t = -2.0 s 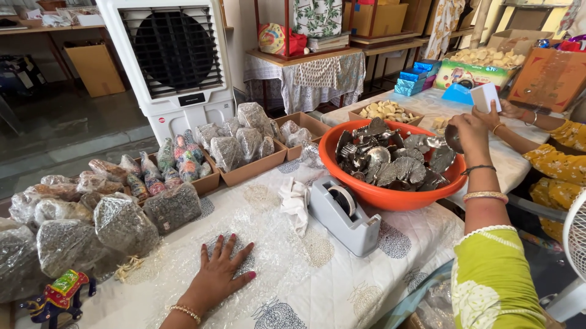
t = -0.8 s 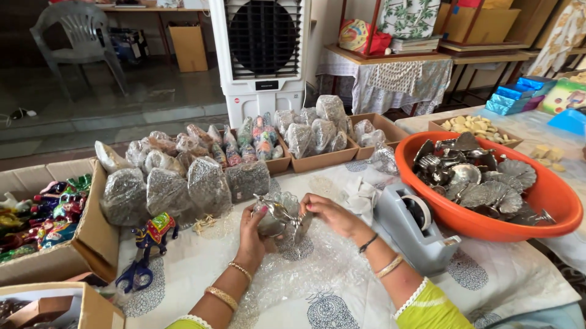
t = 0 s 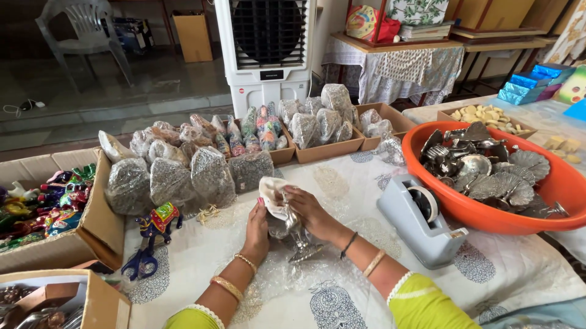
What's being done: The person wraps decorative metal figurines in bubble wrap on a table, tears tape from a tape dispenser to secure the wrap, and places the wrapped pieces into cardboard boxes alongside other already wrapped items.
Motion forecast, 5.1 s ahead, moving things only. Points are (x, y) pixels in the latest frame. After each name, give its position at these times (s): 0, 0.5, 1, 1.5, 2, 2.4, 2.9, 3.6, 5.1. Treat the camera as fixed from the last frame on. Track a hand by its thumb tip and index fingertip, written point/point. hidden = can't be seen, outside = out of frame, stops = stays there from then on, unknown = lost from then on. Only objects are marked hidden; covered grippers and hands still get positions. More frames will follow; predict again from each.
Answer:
silver metal peacock figurine: (293, 228) (297, 233) (298, 229) (300, 246) (304, 228) (297, 230) (286, 218) (289, 216) (310, 201)
white wiping cloth: (275, 196) (279, 220) (279, 186) (269, 226) (315, 197) (292, 195) (322, 212) (343, 195) (362, 199)
left hand: (262, 201)/(274, 195) (267, 202)/(279, 202) (277, 201)/(287, 196) (279, 215)/(275, 204) (284, 205)/(293, 205) (276, 203)/(284, 200) (257, 202)/(262, 195) (259, 203)/(263, 196) (291, 205)/(297, 210)
right hand: (286, 213)/(281, 198) (300, 232)/(287, 232) (299, 196)/(296, 198) (287, 218)/(284, 205) (319, 191)/(316, 179) (301, 217)/(288, 202) (319, 213)/(314, 203) (341, 193)/(346, 170) (322, 190)/(313, 199)

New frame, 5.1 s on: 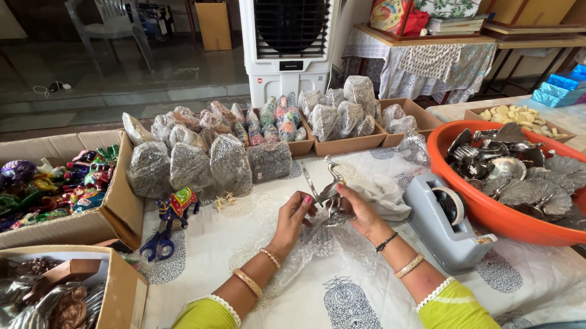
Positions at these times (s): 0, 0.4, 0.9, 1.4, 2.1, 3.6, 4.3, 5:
silver metal peacock figurine: (327, 196) (325, 198) (322, 198) (325, 196) (345, 179) (302, 222) (310, 196) (292, 218)
clear bubble wrap sheet: (317, 249) (317, 249) (317, 249) (317, 249) (313, 249) (295, 245) stops
left hand: (308, 199)/(313, 204) (309, 204)/(315, 212) (311, 210)/(311, 208) (310, 199)/(312, 209) (316, 224)/(307, 210) (278, 202)/(284, 198) (261, 184)/(276, 193) (255, 179)/(260, 184)
right hand: (339, 186)/(329, 194) (334, 194)/(327, 195) (339, 189)/(326, 193) (342, 188)/(326, 194) (362, 174)/(347, 181) (316, 214)/(321, 203) (321, 199)/(317, 186) (310, 233)/(297, 220)

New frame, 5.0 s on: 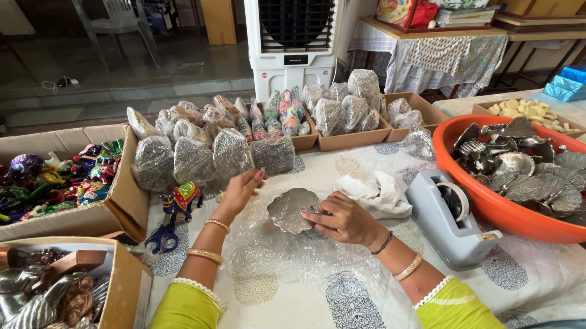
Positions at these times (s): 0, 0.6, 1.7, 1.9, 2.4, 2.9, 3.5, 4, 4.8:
silver metal peacock figurine: (298, 213) (299, 216) (306, 219) (301, 211) (301, 210) (304, 210) (306, 209) (301, 210) (315, 226)
clear bubble wrap sheet: (298, 239) (296, 240) (306, 243) (305, 242) (307, 240) (316, 240) (319, 243) (314, 240) (308, 248)
left hand: (260, 174)/(265, 179) (269, 182)/(261, 176) (304, 209)/(305, 191) (238, 197)/(250, 191) (266, 231)/(277, 196) (288, 210)/(292, 206) (302, 215)/(304, 196) (299, 218)/(318, 203) (301, 220)/(316, 209)
right hand: (316, 229)/(302, 215) (318, 238)/(306, 221) (317, 231)/(306, 201) (317, 229)/(310, 214) (317, 228)/(313, 214) (317, 228)/(312, 214) (319, 230)/(315, 217) (295, 254)/(296, 239) (307, 276)/(281, 277)

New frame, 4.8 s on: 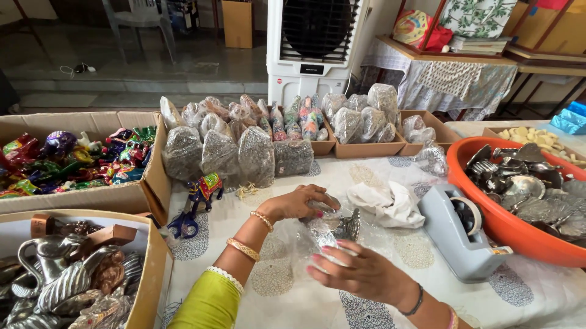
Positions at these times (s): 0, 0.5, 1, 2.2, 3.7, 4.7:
silver metal peacock figurine: (335, 225) (334, 224) (334, 226) (325, 218) (338, 224) (336, 221)
left hand: (321, 218)/(337, 209) (323, 219)/(338, 209) (324, 221)/(338, 209) (320, 216)/(329, 196) (326, 213)/(330, 204) (330, 216)/(326, 207)
right hand: (331, 268)/(309, 265) (322, 279)/(300, 263) (308, 283)/(310, 263) (334, 217)/(335, 209) (332, 214)/(337, 205) (336, 269)/(342, 262)

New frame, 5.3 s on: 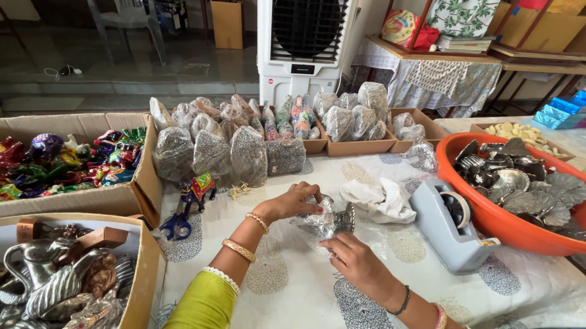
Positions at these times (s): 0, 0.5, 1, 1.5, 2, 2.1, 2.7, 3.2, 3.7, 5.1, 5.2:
clear bubble wrap sheet: (334, 230) (325, 222) (325, 223) (332, 224) (337, 224) (338, 222) (349, 221) (347, 224) (345, 223) stops
left hand: (322, 213)/(319, 203) (321, 224)/(322, 208) (319, 222)/(324, 200) (322, 231)/(322, 208) (320, 233)/(321, 211) (321, 233)/(322, 210) (319, 235)/(322, 214) (317, 236)/(323, 216) (320, 236)/(325, 215) (324, 227)/(336, 201) (324, 228)/(335, 201)
right hand: (331, 261)/(323, 244) (328, 238)/(326, 232) (322, 224)/(327, 205) (327, 213)/(326, 204) (349, 222)/(349, 215) (344, 220)/(345, 211) (344, 185)/(341, 176) (335, 188)/(329, 186) (335, 192)/(334, 187) (355, 188)/(351, 177) (352, 203)/(346, 186)

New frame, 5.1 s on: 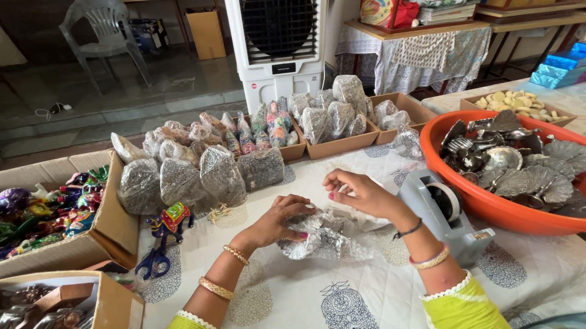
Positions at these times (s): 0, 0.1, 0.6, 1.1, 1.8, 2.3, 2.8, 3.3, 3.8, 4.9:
silver metal peacock figurine: (316, 234) (316, 234) (318, 235) (315, 234) (315, 231) (309, 235) (308, 236) (305, 235) (303, 229) (304, 235)
white wiping cloth: (370, 214) (370, 214) (370, 214) (370, 214) (364, 172) (373, 172) stops
clear bubble wrap sheet: (324, 236) (325, 236) (327, 236) (323, 234) (325, 229) (313, 237) (312, 237) (308, 237) (306, 230) (306, 236)
left hand: (306, 243)/(316, 212) (306, 243)/(316, 212) (308, 244)/(315, 215) (312, 240)/(310, 216) (311, 236)/(307, 215) (310, 236)/(307, 216) (310, 234)/(307, 215) (310, 234)/(309, 214) (284, 214)/(287, 205) (301, 233)/(299, 209)
right hand: (332, 197)/(327, 185) (332, 213)/(324, 195) (331, 210)/(340, 199) (361, 233)/(361, 224) (386, 171)/(382, 163) (312, 245)/(309, 221) (314, 225)/(313, 206) (309, 224)/(308, 205) (310, 222)/(308, 212) (309, 227)/(307, 211)

